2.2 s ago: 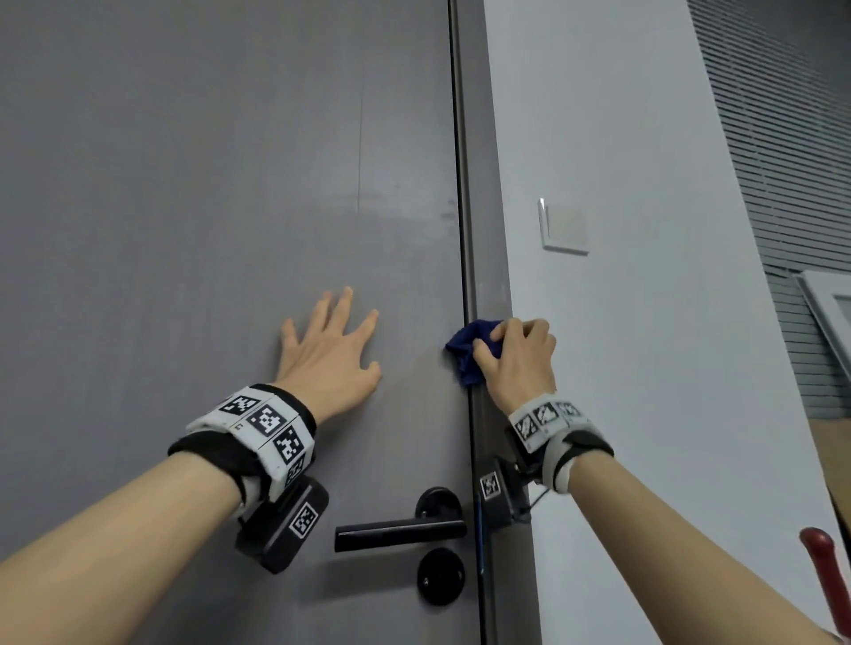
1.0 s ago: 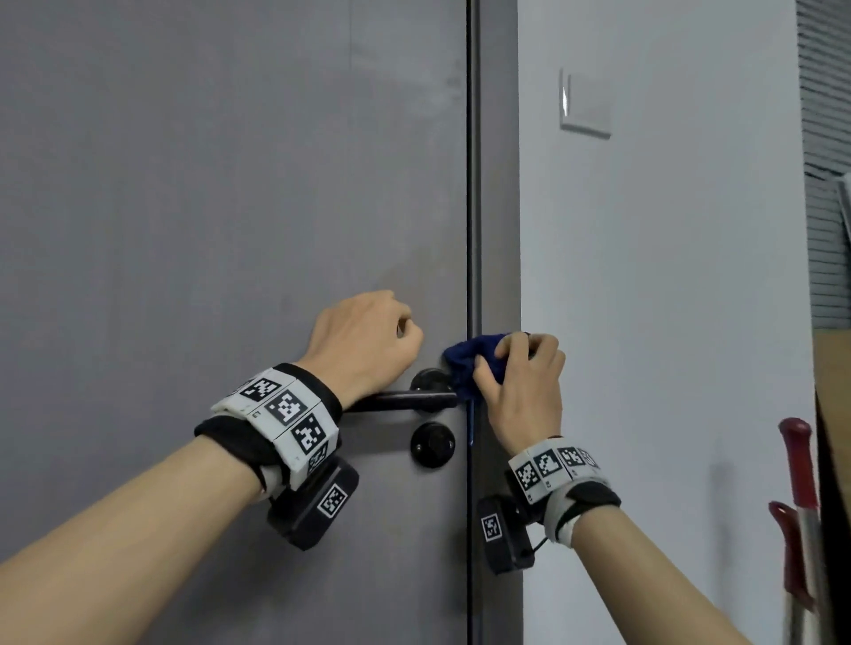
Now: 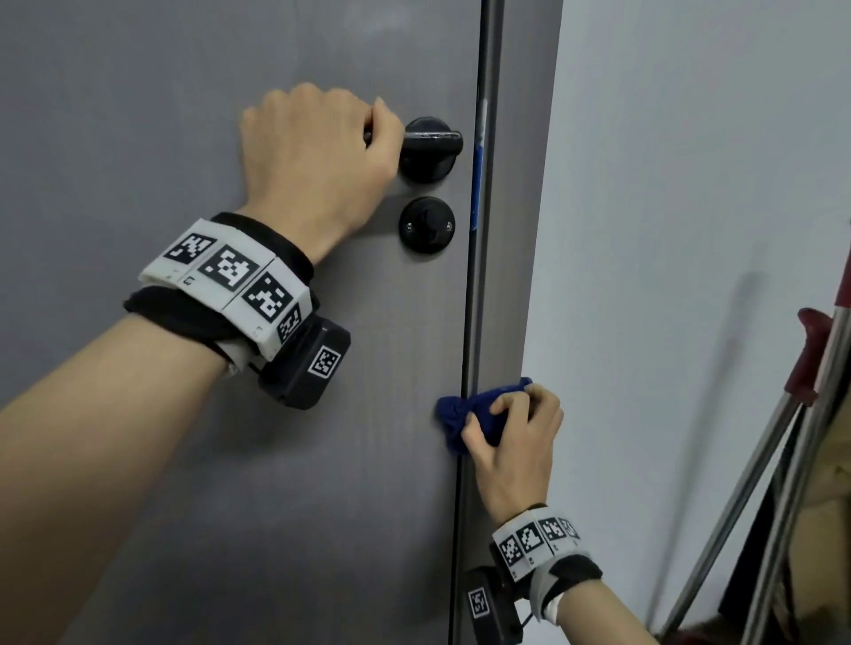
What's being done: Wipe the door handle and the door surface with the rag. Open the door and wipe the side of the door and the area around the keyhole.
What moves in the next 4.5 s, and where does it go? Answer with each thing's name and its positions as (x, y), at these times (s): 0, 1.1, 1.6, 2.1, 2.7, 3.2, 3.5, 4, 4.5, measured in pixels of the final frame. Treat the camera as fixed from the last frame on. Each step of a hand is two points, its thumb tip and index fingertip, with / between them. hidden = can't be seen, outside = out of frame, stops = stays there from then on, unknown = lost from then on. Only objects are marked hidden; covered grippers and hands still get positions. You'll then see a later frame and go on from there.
blue rag: (476, 414) (458, 399) (467, 353) (574, 241) outside hidden hidden hidden hidden
gray door with black lever handles: (253, 426) (253, 426) (317, 141) (211, 162) outside outside outside outside outside
left hand: (382, 94)/(348, 150) (379, 95)/(337, 159) (372, 124)/(360, 205) (377, 145)/(378, 214) outside/(427, 144) unknown
right hand: (469, 421)/(494, 413) (463, 389)/(479, 388) (478, 344)/(492, 346) (591, 248)/(598, 218) outside unknown

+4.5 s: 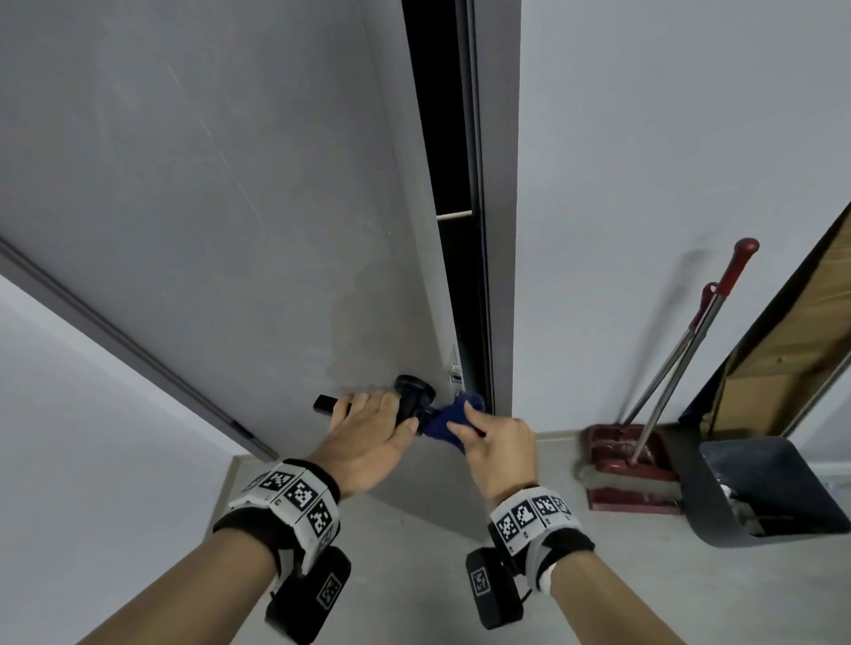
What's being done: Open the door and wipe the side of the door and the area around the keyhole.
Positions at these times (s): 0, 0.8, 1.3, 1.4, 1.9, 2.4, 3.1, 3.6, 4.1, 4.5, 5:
blue rag: (453, 419) (446, 388) (452, 379) (442, 379) (446, 380) (452, 390) (456, 389) (467, 419) (465, 434) (472, 461) (459, 405)
gray door with black lever handles: (259, 239) (280, 256) (278, 261) (280, 258) (289, 262) (302, 273) (325, 289) (340, 320) (403, 437) (361, 461) (334, 439)
left hand: (412, 412)/(402, 421) (421, 423)/(396, 429) (419, 433)/(400, 447) (422, 430)/(402, 443) (421, 427)/(404, 441) (427, 408)/(407, 429) (411, 372)/(413, 409) (406, 367)/(398, 407) (393, 395)/(396, 396) (403, 429)/(409, 396) (401, 408)/(398, 385)
right hand: (451, 424)/(459, 404) (463, 401)/(456, 383) (463, 390)/(463, 356) (446, 402)/(455, 362) (445, 399)/(465, 360) (458, 396)/(475, 356) (464, 393)/(478, 357) (469, 420)/(479, 385) (464, 437)/(474, 405) (467, 465)/(475, 437) (460, 410)/(469, 375)

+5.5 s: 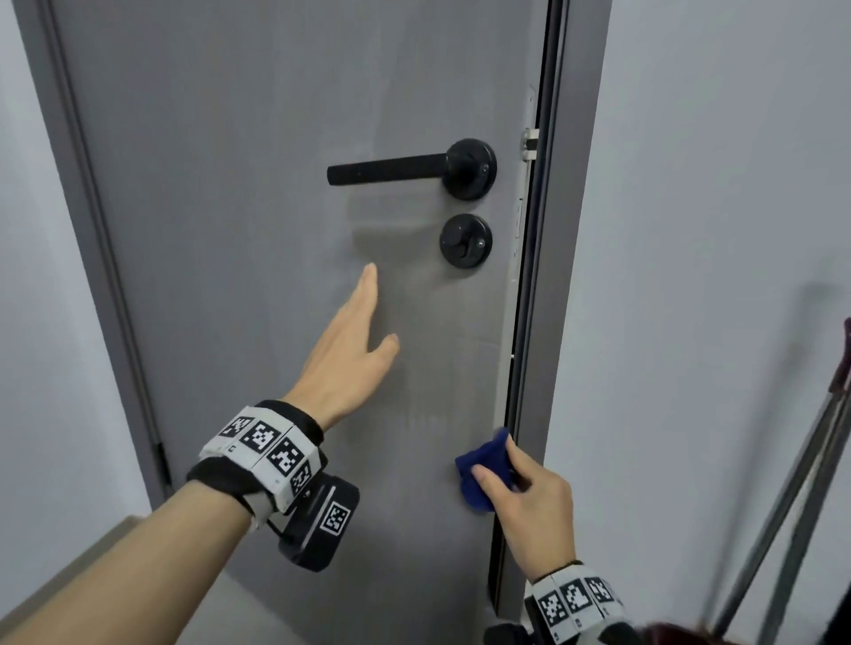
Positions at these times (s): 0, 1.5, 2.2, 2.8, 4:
blue rag: (483, 469) outside outside outside hidden
gray door with black lever handles: (293, 299) outside outside outside outside
left hand: (392, 337)/(372, 264) outside unknown
right hand: (476, 474)/(494, 434) outside outside outside unknown

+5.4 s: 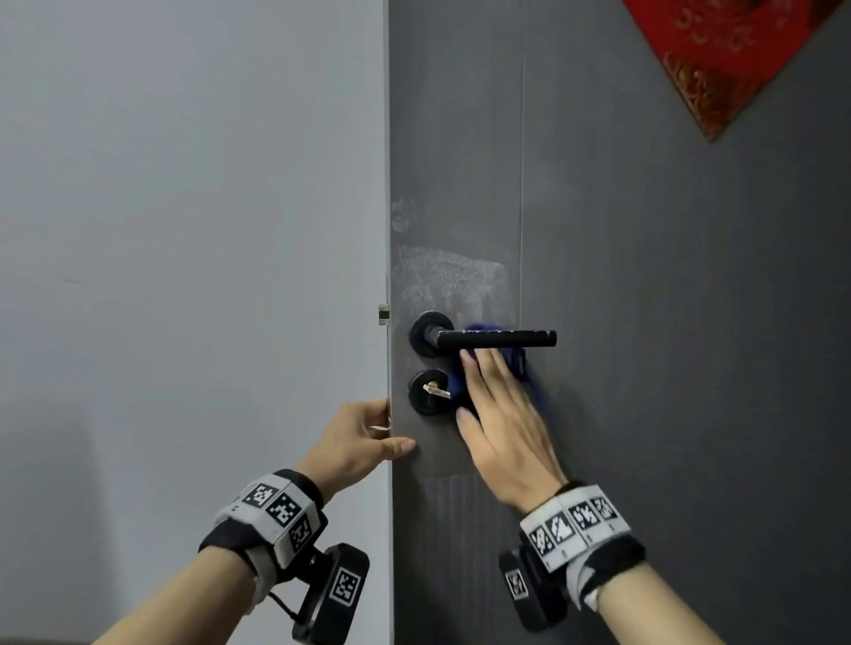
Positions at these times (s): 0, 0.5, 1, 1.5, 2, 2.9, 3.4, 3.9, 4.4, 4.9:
blue rag: (489, 362) (484, 451) (543, 327) (400, 265) (479, 275) (394, 320) (421, 326) (398, 393) (407, 355) (431, 370)
gray door with black lever handles: (618, 319) (617, 305) (629, 280) (606, 226) (597, 219) (573, 230) (609, 240) (594, 273) (585, 297) (575, 295)
left hand: (411, 443)/(419, 417) (407, 439)/(417, 416) (404, 435)/(415, 415) (404, 437)/(412, 416) (402, 434)/(412, 413) (328, 320)/(343, 304) (390, 333)/(427, 317) (368, 397)/(372, 404) (386, 385)/(374, 388) (405, 372)/(413, 362)
right hand: (463, 409)/(467, 347) (468, 496)/(463, 439) (537, 342)/(519, 309) (385, 300)/(382, 305) (445, 302)/(451, 289) (399, 328)/(384, 309) (457, 347)/(463, 334) (451, 341)/(459, 335) (455, 341)/(465, 333) (466, 355)/(466, 326)

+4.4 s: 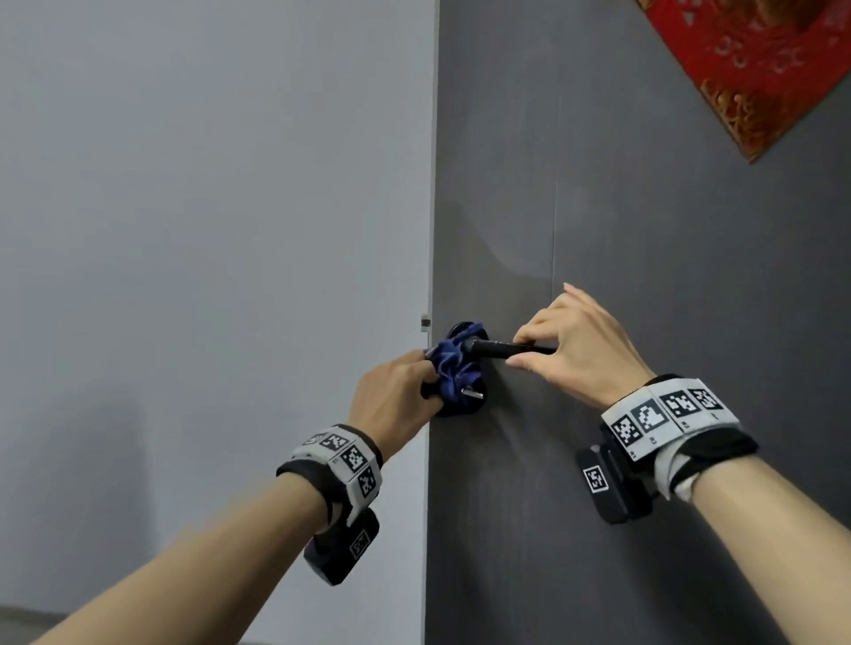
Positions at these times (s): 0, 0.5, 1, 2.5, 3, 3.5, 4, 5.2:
blue rag: (456, 366) (484, 382) (560, 328) (565, 343) (690, 371) (653, 449) (675, 459) outside
gray door with black lever handles: (636, 313) (622, 310) (622, 310) (641, 302) (653, 299) (664, 321) (713, 311) outside
left hand: (435, 395)/(424, 397) (458, 383)/(466, 374) (396, 233)/(411, 225) (465, 230)/(451, 233) (477, 221)/(461, 225) (502, 210)/(477, 216) (606, 161)/(524, 172) outside
right hand: (506, 354)/(516, 347) (525, 370)/(522, 340) (565, 321)/(565, 303) (568, 333)/(578, 347) (697, 352)/(697, 352) (666, 430)/(656, 412) (665, 454)/(657, 415) outside

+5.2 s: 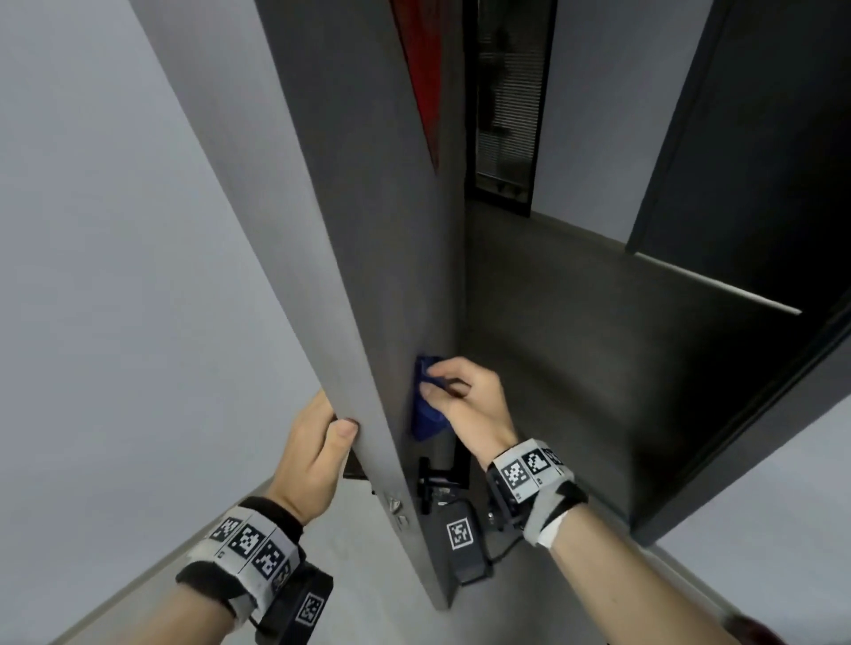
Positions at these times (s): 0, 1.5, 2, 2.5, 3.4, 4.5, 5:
blue rag: (427, 398) (286, 287) (211, 356) (187, 386) (249, 364) (649, 521) (716, 503)
gray door with black lever handles: (379, 266) (212, 227) (188, 235) (205, 239) (161, 223) (580, 286) (665, 257)
left hand: (345, 400)/(374, 390) (63, 316)/(78, 316) (19, 296)/(44, 302) (23, 290)/(50, 307) (28, 313)/(67, 334) (540, 404)/(555, 360) (668, 379)/(646, 315)
right hand: (425, 389)/(426, 378) (286, 293)/(284, 281) (218, 371)/(207, 363) (192, 406)/(184, 401) (270, 346)/(248, 334) (669, 436)/(635, 427) (730, 419)/(714, 392)

